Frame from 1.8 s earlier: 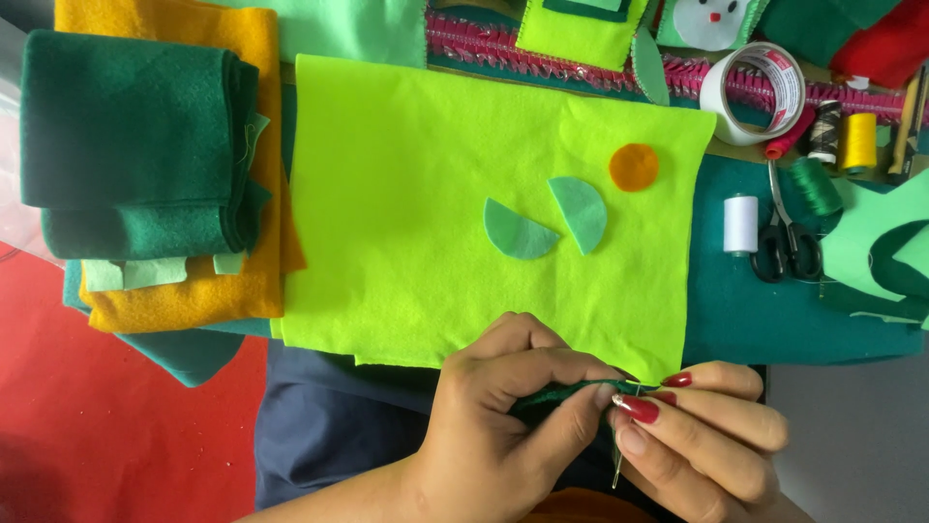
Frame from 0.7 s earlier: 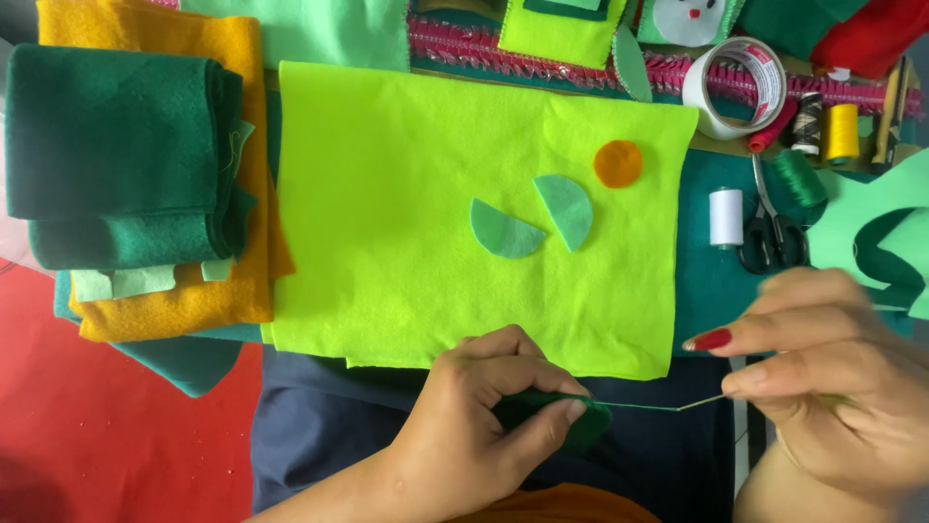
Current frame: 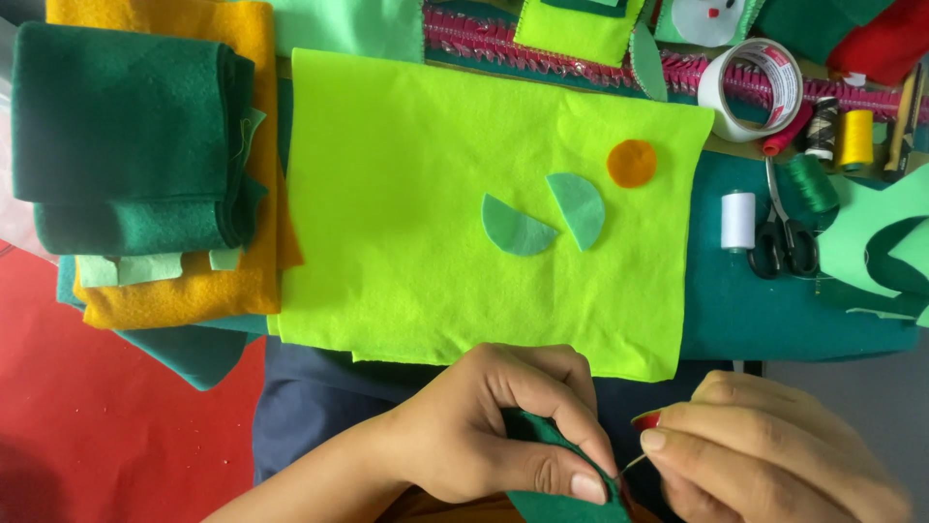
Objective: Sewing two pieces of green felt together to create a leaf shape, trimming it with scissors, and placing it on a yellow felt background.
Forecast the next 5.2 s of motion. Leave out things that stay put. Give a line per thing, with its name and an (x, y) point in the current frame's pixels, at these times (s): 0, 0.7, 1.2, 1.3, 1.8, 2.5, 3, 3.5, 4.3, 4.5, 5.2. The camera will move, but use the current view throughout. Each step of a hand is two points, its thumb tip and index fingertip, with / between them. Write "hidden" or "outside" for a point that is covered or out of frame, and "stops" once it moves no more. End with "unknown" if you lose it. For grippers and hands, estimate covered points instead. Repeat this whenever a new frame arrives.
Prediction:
dark green stitched felt shape: (563, 472) (560, 472) (563, 472) (563, 469) (565, 464) (563, 460) (570, 450) (569, 437) (566, 415) (560, 408) (575, 385)
sewing needle with green thread: (633, 463) (621, 470) (630, 461) (632, 460) (633, 445) (630, 439) (627, 429) (617, 417) (606, 411) (602, 387) (637, 395)
left hand: (595, 496)/(613, 469) (593, 489)/(605, 463) (597, 479)/(614, 455) (598, 477)/(614, 453) (601, 465)/(614, 439) (598, 454)/(617, 433) (599, 442)/(609, 430) (590, 427)/(601, 414) (598, 412)/(598, 398) (599, 400)/(599, 387) (591, 373)/(586, 379)
right hand: (657, 457)/(651, 435) (637, 445)/(635, 441) (655, 431)/(653, 438) (660, 429)/(658, 441) (667, 432)/(656, 427) (653, 446)/(649, 420) (646, 430)/(635, 408) (637, 416)/(630, 396) (639, 442)/(646, 424) (615, 414)/(597, 405) (639, 411)/(637, 384)

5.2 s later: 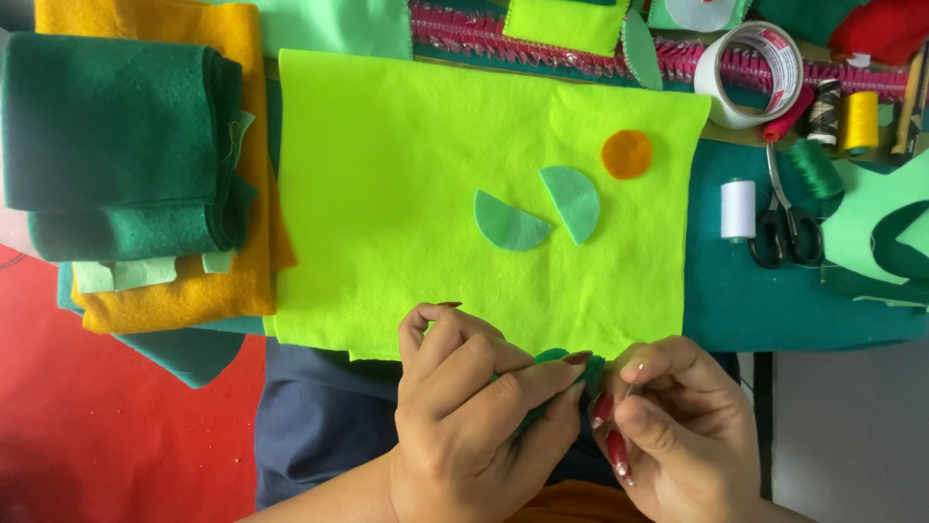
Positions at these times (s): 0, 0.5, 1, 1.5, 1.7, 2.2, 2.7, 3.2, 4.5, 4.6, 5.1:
dark green stitched felt shape: (563, 381) (573, 409) (582, 434) (590, 456) (602, 456) (569, 444) (562, 446) (567, 451) (514, 290) (515, 291) (546, 314)
sewing needle with green thread: (630, 389) hidden hidden hidden hidden hidden (587, 338) (597, 346) (387, 123) stops
black-handled scissors: (782, 218) (782, 218) (782, 218) (799, 205) (795, 209) (698, 376) (669, 398) (677, 398) (700, 312) (703, 313) (627, 331)
left hand: (579, 368)/(574, 375) (622, 455)/(596, 447) (639, 487)/(637, 476) (585, 400)/(581, 341) (583, 420)/(602, 385) (569, 417)/(603, 361) (559, 409)/(608, 361) (562, 411)/(616, 365) (454, 289)/(481, 283) (465, 281)/(487, 278) (510, 295)/(520, 281)
right hand: (632, 406)/(630, 378) (729, 475)/(750, 490) (719, 367)/(692, 352) (776, 223)/(816, 214) (790, 223)/(818, 220) (739, 412)/(719, 353) (701, 427)/(674, 370) (706, 423)/(681, 366) (719, 351)/(722, 304) (703, 343)/(714, 302) (614, 375)/(628, 331)

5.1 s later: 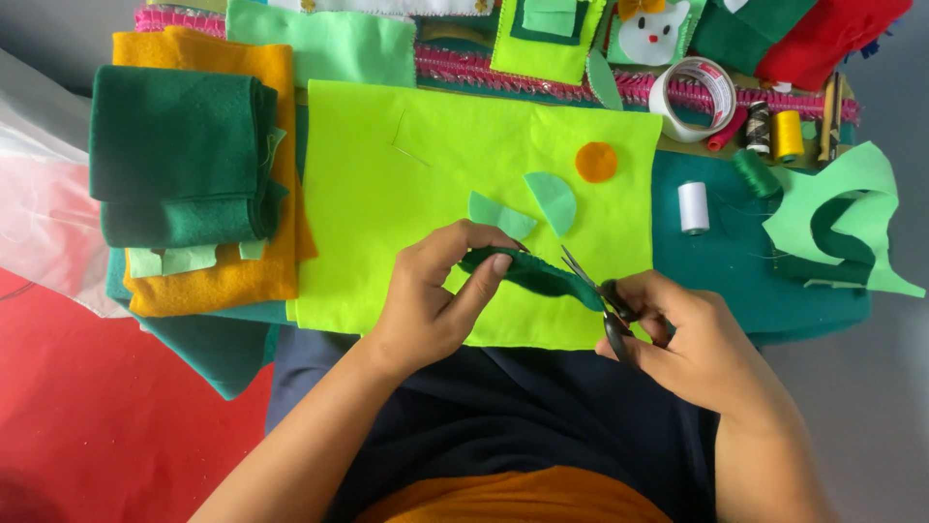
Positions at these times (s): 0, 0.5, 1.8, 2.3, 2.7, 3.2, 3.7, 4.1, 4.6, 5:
dark green stitched felt shape: (534, 276) (549, 329) (559, 307) (558, 308) (557, 306) (554, 307) (547, 293) (539, 303) (561, 318) (567, 317)
black-handled scissors: (605, 302) (604, 337) (616, 316) (613, 319) (614, 313) (609, 316) (640, 280) (694, 273) (695, 261) (695, 261)
left hand: (503, 260)/(512, 251) (530, 270)/(535, 268) (536, 273)/(542, 267) (540, 273)/(545, 266) (538, 270)/(542, 263) (536, 271)/(541, 266) (526, 260)/(527, 250) (505, 257)/(506, 249) (536, 274)/(541, 272) (529, 263)/(538, 264)
right hand: (598, 349)/(609, 309) (609, 374)/(598, 359) (625, 347)/(618, 313) (619, 347)/(612, 317) (629, 343)/(615, 312) (612, 351)/(609, 317) (643, 316)/(644, 291) (709, 289)/(716, 263) (616, 303)/(595, 291) (625, 272)/(599, 289)

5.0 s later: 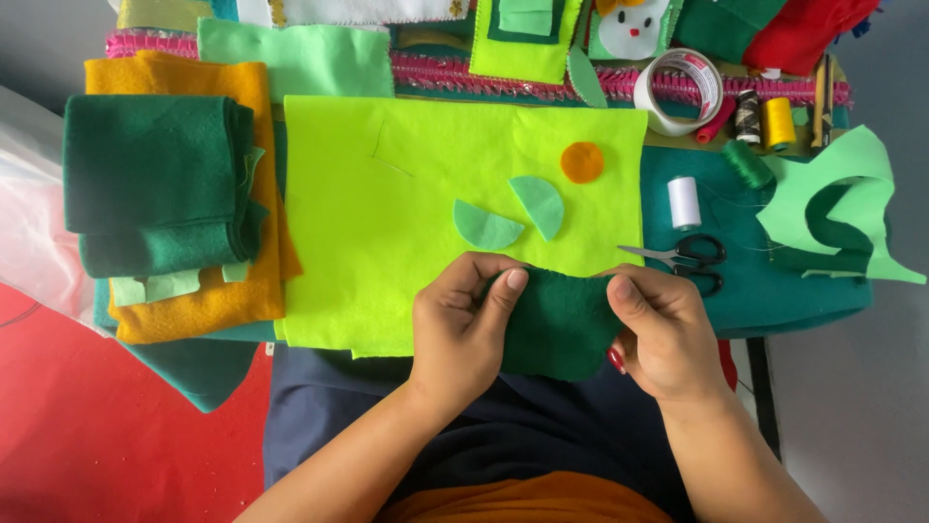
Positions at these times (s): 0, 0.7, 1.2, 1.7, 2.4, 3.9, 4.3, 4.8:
dark green stitched felt shape: (555, 323) (537, 267) (510, 271) stops
orange felt circle: (582, 161) (582, 161) (582, 161) (601, 137) (587, 262) (516, 273) stops
left hand: (510, 271)/(520, 272) (516, 287)/(509, 249) (494, 303)/(457, 204) (476, 289)/(452, 218) (504, 305)/(480, 257) (477, 267)/(442, 211) (475, 263)/(455, 221) (507, 274)/(462, 209)
right hand: (611, 274)/(586, 292) (656, 226)/(616, 267) (623, 170)/(623, 177) (623, 148)/(623, 144) (609, 261)/(610, 263) (524, 266)/(536, 259) (528, 258)/(538, 261) (589, 223)/(592, 223)

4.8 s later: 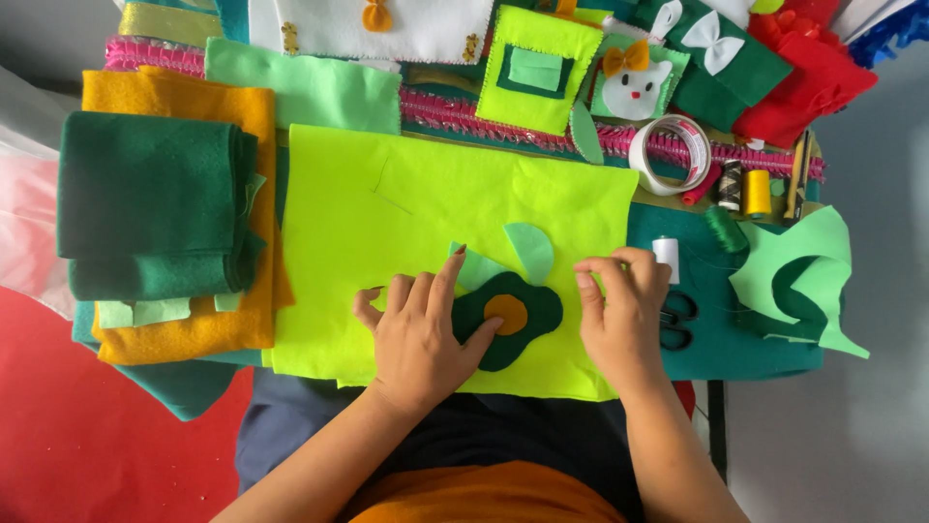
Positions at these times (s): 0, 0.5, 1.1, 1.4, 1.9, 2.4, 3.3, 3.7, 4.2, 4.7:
dark green stitched felt shape: (505, 320) (507, 318) (515, 298) (550, 347) (546, 352) (524, 312) (508, 306) (423, 227) (541, 299) (504, 279)
orange felt circle: (505, 314) hidden hidden hidden hidden (560, 321) (515, 306) (427, 227) (532, 253) (641, 280)
left hand: (495, 317)/(457, 255) (517, 376)/(529, 304) (480, 294)/(515, 287) (527, 344)/(548, 342) (529, 346)/(545, 353) (513, 320)/(537, 313) (499, 313)/(511, 302) (327, 229)/(433, 195) (538, 338)/(558, 284) (521, 341)/(485, 238)
right hand: (575, 276)/(578, 275) (625, 277)/(617, 275) (641, 291)/(624, 278) (583, 337)/(573, 303) (593, 317)/(593, 306) (555, 334)/(575, 304) (604, 296)/(601, 294) (638, 291)/(619, 296) (556, 301)/(563, 306) (653, 282)/(650, 272)

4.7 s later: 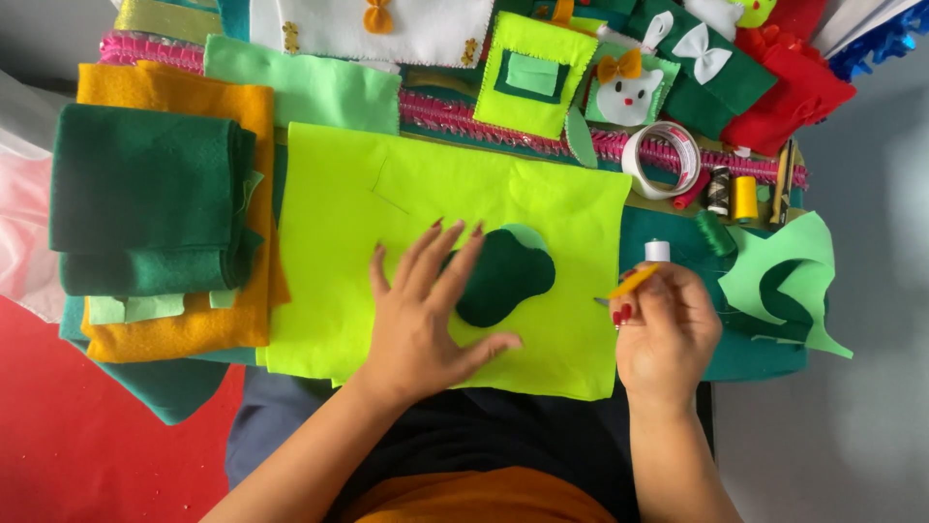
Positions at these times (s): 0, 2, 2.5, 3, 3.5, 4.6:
orange felt circle: (634, 280) (491, 269) (503, 271) (503, 271) (499, 282) (501, 259)
left hand: (516, 340)/(482, 237) (525, 350)/(527, 275) (415, 366)/(427, 324) (481, 304)/(478, 236) (489, 310)/(496, 247) (490, 293)/(498, 221)

